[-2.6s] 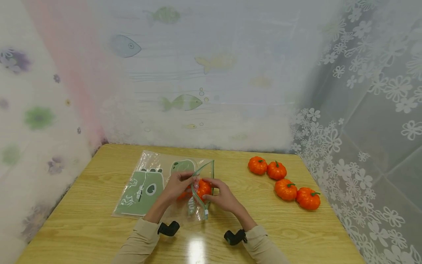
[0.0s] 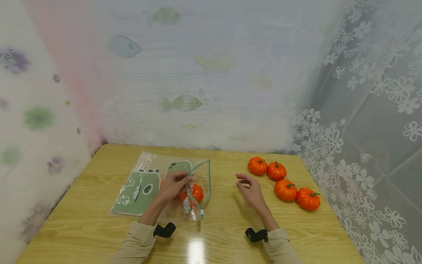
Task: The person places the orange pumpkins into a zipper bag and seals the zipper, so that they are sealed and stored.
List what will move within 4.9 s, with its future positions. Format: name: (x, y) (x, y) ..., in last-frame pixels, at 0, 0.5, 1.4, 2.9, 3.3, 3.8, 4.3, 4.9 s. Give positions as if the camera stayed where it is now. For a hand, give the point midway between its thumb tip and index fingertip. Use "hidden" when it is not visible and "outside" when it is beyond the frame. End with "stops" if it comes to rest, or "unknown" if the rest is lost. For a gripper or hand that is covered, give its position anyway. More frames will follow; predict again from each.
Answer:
small orange pumpkin: (257, 166) (257, 166) (257, 166) (251, 162) (251, 162) (249, 161) (248, 160) (243, 163)
right hand: (235, 179) (253, 177) (260, 170) (254, 163) (254, 161) (250, 160) (249, 158) (244, 162)

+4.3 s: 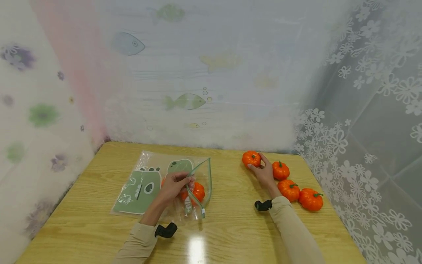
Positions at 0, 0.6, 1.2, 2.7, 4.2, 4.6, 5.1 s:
small orange pumpkin: (251, 160) (246, 163) (239, 166) (216, 191) (210, 193) stops
right hand: (252, 158) (247, 162) (240, 164) (217, 190) (211, 190) (208, 190) (207, 190)

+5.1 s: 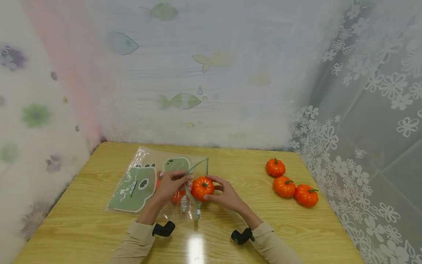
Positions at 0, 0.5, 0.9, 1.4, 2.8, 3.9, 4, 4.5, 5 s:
small orange pumpkin: (202, 188) (201, 189) (200, 190) (196, 191) (191, 193) (187, 194) stops
right hand: (202, 186) (201, 186) (200, 187) (195, 188) (190, 190) (202, 185) (205, 185) (223, 183) (246, 176)

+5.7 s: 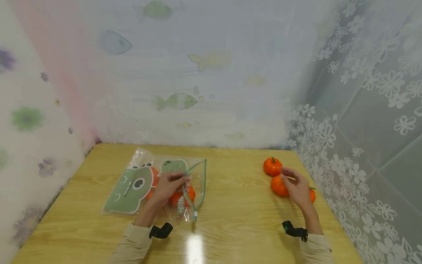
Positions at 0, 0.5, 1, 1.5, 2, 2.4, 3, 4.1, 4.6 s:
small orange pumpkin with green stem: (311, 195) (311, 195) (311, 195) (300, 193) (302, 194) (303, 195) (304, 195) (306, 191) (302, 186)
right hand: (279, 172) (298, 174) (309, 185) (306, 190) (307, 191) (308, 191) (309, 192) (310, 189) (304, 184)

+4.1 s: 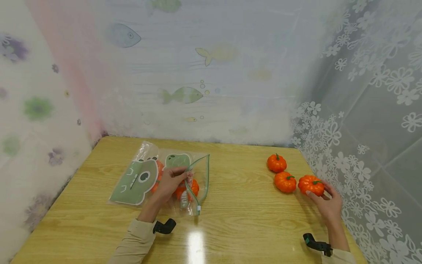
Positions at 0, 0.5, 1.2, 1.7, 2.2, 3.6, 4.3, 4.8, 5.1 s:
small orange pumpkin with green stem: (311, 186) (307, 180) (291, 178) (282, 180) (270, 182) (236, 197) (218, 197) (211, 192) (210, 190)
right hand: (313, 186) (308, 181) (294, 179) (283, 181) (273, 183) (238, 196) (220, 195) (214, 191) (212, 188)

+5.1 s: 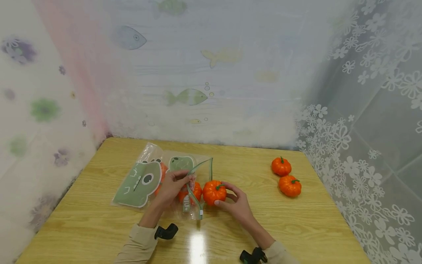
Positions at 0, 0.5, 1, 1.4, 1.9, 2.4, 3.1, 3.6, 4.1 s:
small orange pumpkin with green stem: (214, 193) (211, 194) (206, 193) (204, 191) (202, 189) (200, 191) (193, 191) stops
right hand: (216, 192) (212, 192) (206, 191) (202, 190) (199, 188) (196, 189) (192, 187) (194, 186) (208, 181)

